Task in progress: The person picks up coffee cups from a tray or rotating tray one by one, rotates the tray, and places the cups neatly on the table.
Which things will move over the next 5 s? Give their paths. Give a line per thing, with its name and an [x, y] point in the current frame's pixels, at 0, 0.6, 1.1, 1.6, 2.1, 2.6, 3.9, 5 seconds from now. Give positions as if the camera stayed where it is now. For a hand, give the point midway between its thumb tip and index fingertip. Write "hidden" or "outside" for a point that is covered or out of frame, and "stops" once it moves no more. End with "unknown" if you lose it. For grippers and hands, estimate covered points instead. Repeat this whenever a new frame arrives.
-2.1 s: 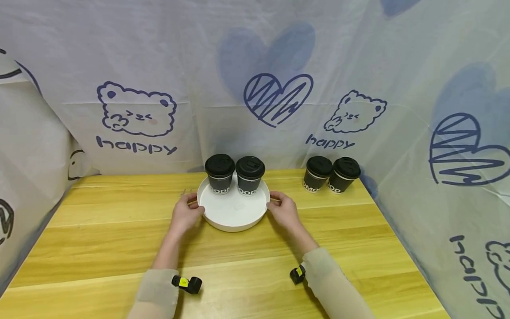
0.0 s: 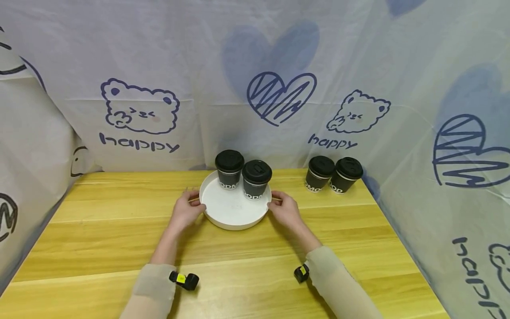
right hand: [267, 196] [267, 192] [268, 193] [267, 197] [270, 189] [261, 184] [256, 184] [257, 183]

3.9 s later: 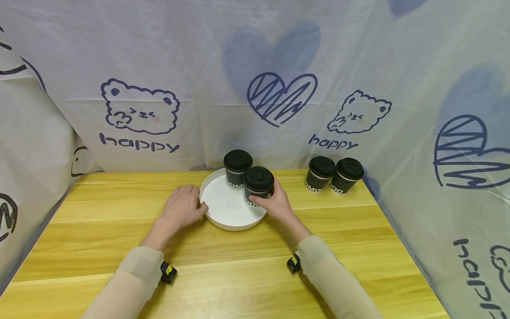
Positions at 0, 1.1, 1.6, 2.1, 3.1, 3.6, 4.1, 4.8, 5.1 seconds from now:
black lidded coffee cup: [258, 186] [259, 185] [263, 182] [271, 180] [293, 185] [304, 189] [313, 191] [325, 193] [331, 193]
right hand: [256, 184] [258, 183] [261, 181] [268, 179] [290, 184] [300, 188] [308, 189] [320, 190] [326, 190]

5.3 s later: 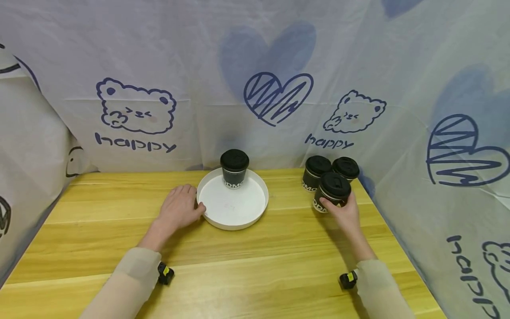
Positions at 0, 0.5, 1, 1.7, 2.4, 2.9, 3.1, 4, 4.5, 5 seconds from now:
black lidded coffee cup: [331, 192] [339, 193] [349, 195] [356, 196] stops
right hand: [326, 189] [333, 190] [342, 192] [350, 193] [357, 193] [361, 181] [354, 176] [293, 178] [270, 182] [264, 187]

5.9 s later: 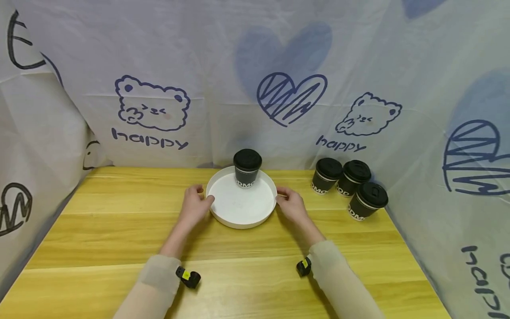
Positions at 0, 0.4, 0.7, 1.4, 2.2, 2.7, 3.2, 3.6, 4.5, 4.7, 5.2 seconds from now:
black lidded coffee cup: [247, 168] [248, 168] [249, 168] [253, 169] [256, 171] [256, 171] [257, 172] [258, 172] [260, 174] stops

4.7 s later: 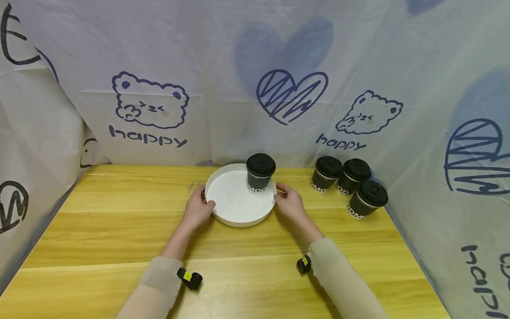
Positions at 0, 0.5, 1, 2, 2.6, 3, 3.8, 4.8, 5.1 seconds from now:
black lidded coffee cup: [260, 173] [261, 174] [262, 175] [263, 177] [264, 178] stops
right hand: [273, 188] [272, 188] [272, 190] [273, 188] [273, 189] [274, 192] [279, 187] [266, 179] [265, 179]

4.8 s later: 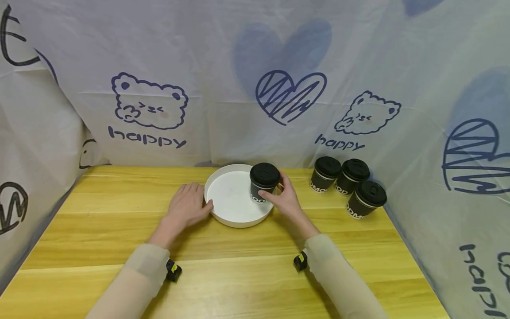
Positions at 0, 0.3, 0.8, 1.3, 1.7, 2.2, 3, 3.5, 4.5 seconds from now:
black lidded coffee cup: [264, 183] [264, 183] [264, 183] [264, 183] [265, 182] [268, 179] [276, 179] [283, 180] [296, 183]
right hand: [266, 179] [264, 179] [262, 181] [262, 182] [263, 181] [265, 179] [273, 178] [279, 179] [293, 182]

